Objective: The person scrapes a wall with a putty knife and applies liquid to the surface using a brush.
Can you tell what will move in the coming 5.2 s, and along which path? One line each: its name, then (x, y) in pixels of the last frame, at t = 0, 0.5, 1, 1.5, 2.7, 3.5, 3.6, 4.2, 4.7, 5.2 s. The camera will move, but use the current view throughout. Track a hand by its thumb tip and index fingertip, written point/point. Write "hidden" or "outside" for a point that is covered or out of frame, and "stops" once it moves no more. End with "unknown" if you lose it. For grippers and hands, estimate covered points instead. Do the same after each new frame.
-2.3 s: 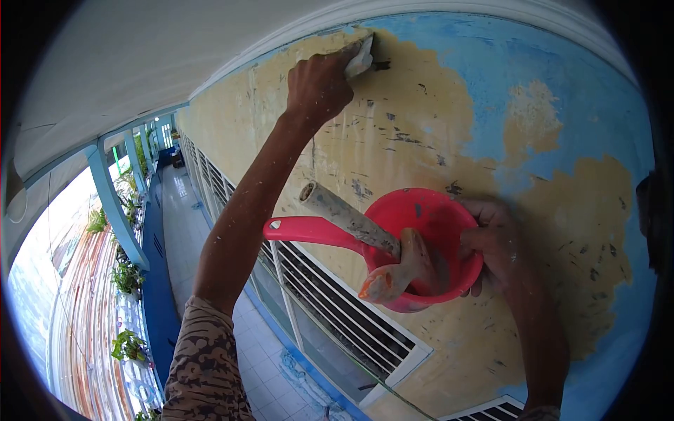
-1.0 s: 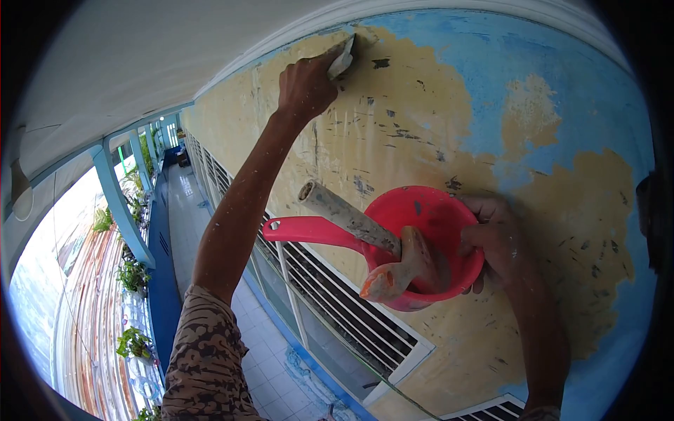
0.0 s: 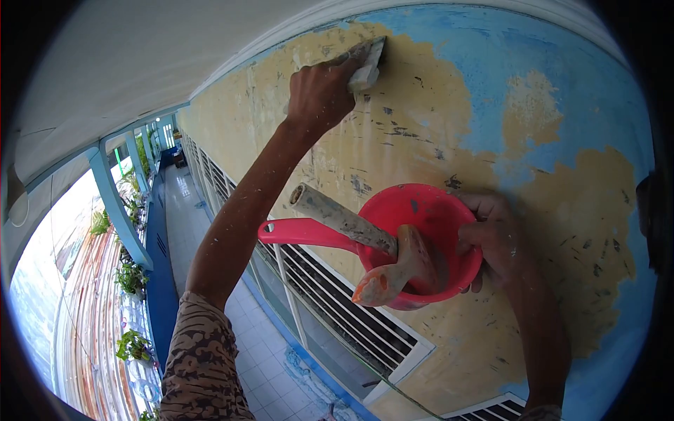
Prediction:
wide metal putty knife: (365, 67) (365, 50) (381, 89) (314, 326) (356, 362) (368, 357) (367, 358) (368, 360) (380, 366) (384, 366)
red plastic dipper containing brush and tool: (418, 245) (417, 247) (429, 273) (455, 374) (381, 394) (366, 393) (364, 395) (357, 400) (365, 412) (360, 414)
left hand: (345, 85)/(362, 56) (348, 78)/(363, 45) (357, 112)/(377, 79) (318, 317)/(317, 306) (344, 360)/(346, 354) (354, 374)/(351, 364) (351, 373)/(346, 365) (345, 373)/(341, 365) (352, 383)/(356, 376) (353, 380)/(362, 376)
right hand: (463, 239)/(437, 220) (462, 241)/(437, 221) (474, 272)/(449, 247) (489, 373)/(479, 347) (398, 406)/(399, 389) (385, 403)/(386, 387) (386, 401)/(387, 388) (381, 399)/(384, 390) (375, 383)/(385, 357) (371, 386)/(378, 363)

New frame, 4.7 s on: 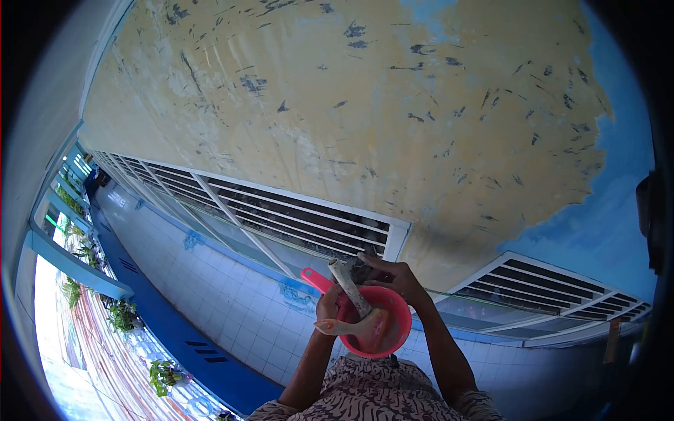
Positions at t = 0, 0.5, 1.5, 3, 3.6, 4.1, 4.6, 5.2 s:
wide metal putty knife: (363, 266) (367, 265) (620, 217) outside outside outside outside outside
red plastic dipper containing brush and tool: (374, 321) (370, 325) (349, 279) (377, 228) (369, 234) (369, 236) stops
left hand: (346, 296)/(346, 287) (345, 292)/(351, 284) (298, 250)/(325, 234) (316, 194)/(340, 183) (307, 212)/(334, 200) (337, 212)/(332, 199) (340, 214)/(336, 205) (327, 212)/(335, 202)
right hand: (367, 287)/(364, 255) (365, 293)/(360, 265) (609, 235)/(624, 197) (412, 22)/outside outside outside outside (381, 21)/outside

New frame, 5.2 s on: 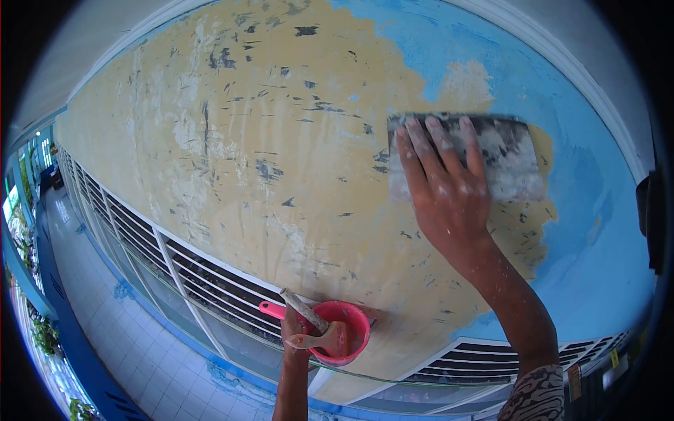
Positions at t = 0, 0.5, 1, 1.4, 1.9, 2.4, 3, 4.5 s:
wide metal putty knife: (469, 157) (459, 152) (478, 183) (476, 155) (488, 86) (482, 112) (467, 51) (472, 93)
left hand: (303, 305)/(308, 296) (321, 311)/(316, 305) (318, 313)/(313, 307) (311, 311)/(311, 306) (307, 308)/(311, 305) (292, 307)/(308, 302) stops
right hand: (418, 162)/(410, 132) (403, 164)/(399, 132) (431, 186)/(424, 155) (430, 155)/(424, 129) (440, 94)/(430, 67) (430, 93)/(425, 72) (409, 52)/(403, 32) (416, 71)/(409, 53)

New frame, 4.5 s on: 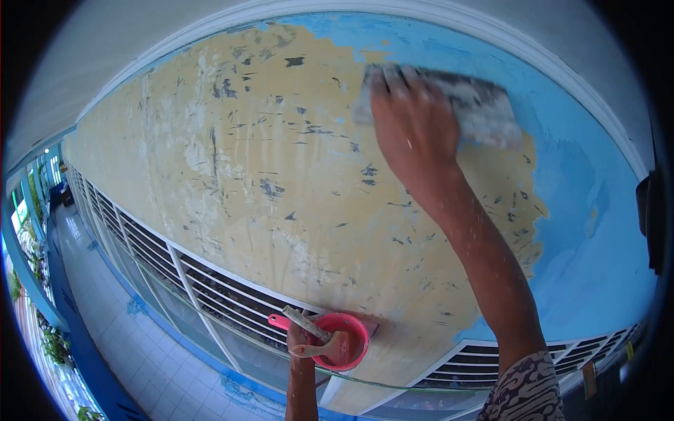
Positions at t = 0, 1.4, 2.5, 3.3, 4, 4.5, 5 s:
wide metal putty knife: (442, 104) (408, 94) (382, 68) (392, 61) (441, 170) (466, 373) (486, 360)
red plastic dipper containing brush and tool: (338, 341) (339, 342) (339, 343) (341, 341) (340, 344) (338, 354) (352, 334)
left hand: (299, 316)/(310, 309) (293, 312)/(307, 304) (293, 315)/(312, 309) (297, 315)/(311, 308) (292, 317)/(311, 309) (284, 313)/(324, 320) (299, 291)/(334, 294)
right hand: (389, 91)/(383, 76) (347, 75)/(348, 66) (326, 58)/(326, 55) (335, 75)/(337, 71) (389, 177)/(384, 148) (474, 358)/(480, 352) (496, 352)/(513, 346)

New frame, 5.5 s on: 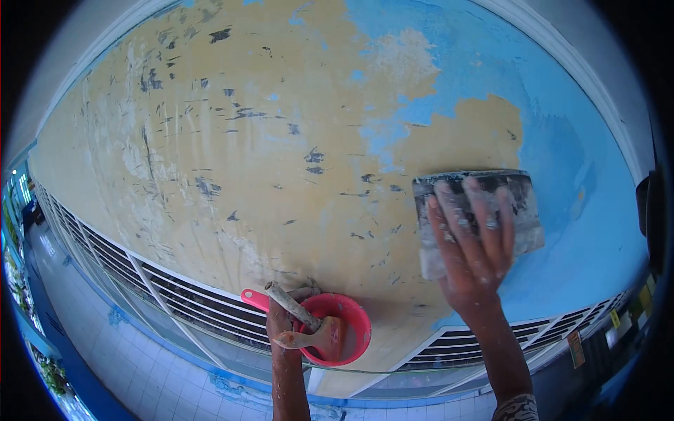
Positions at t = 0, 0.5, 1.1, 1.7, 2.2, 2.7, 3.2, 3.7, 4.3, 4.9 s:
wide metal putty knife: (477, 221) (447, 192) (438, 183) (496, 271) (446, 204) (431, 195) (439, 202) (429, 203) (418, 207) (425, 211)
left hand: (279, 293)/(299, 288) (296, 294)/(304, 291) (285, 292)/(299, 288) (283, 290)/(297, 284) (279, 290)/(295, 285) (279, 290)/(298, 284) (279, 290)/(295, 283) (283, 291)/(295, 284) (287, 293)/(300, 288) (281, 292)/(295, 286)
right hand: (456, 235)/(442, 206) (406, 207)/(396, 177) (394, 197)/(389, 173) (498, 254)/(511, 243) (449, 164)/(460, 145) (441, 155)/(449, 139) (445, 159)/(457, 140) (424, 158)/(441, 138) (424, 162)/(435, 146) (426, 166)/(440, 152)

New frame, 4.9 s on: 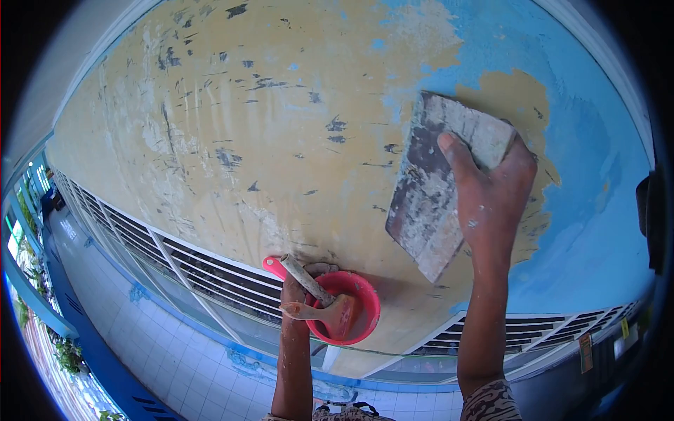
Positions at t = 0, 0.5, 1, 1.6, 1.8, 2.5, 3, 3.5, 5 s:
wide metal putty knife: (449, 183) (456, 195) (444, 187) (429, 163) (439, 172) (465, 157) (487, 168) (471, 148) (431, 168)
right hand: (451, 136)/(465, 122) (454, 149)/(470, 128) (446, 150)/(460, 130) (433, 119)/(447, 96) (437, 124)/(454, 102) (482, 108)/(489, 94) (495, 105)/(497, 94) (483, 99)/(490, 90) (437, 120)/(453, 100)

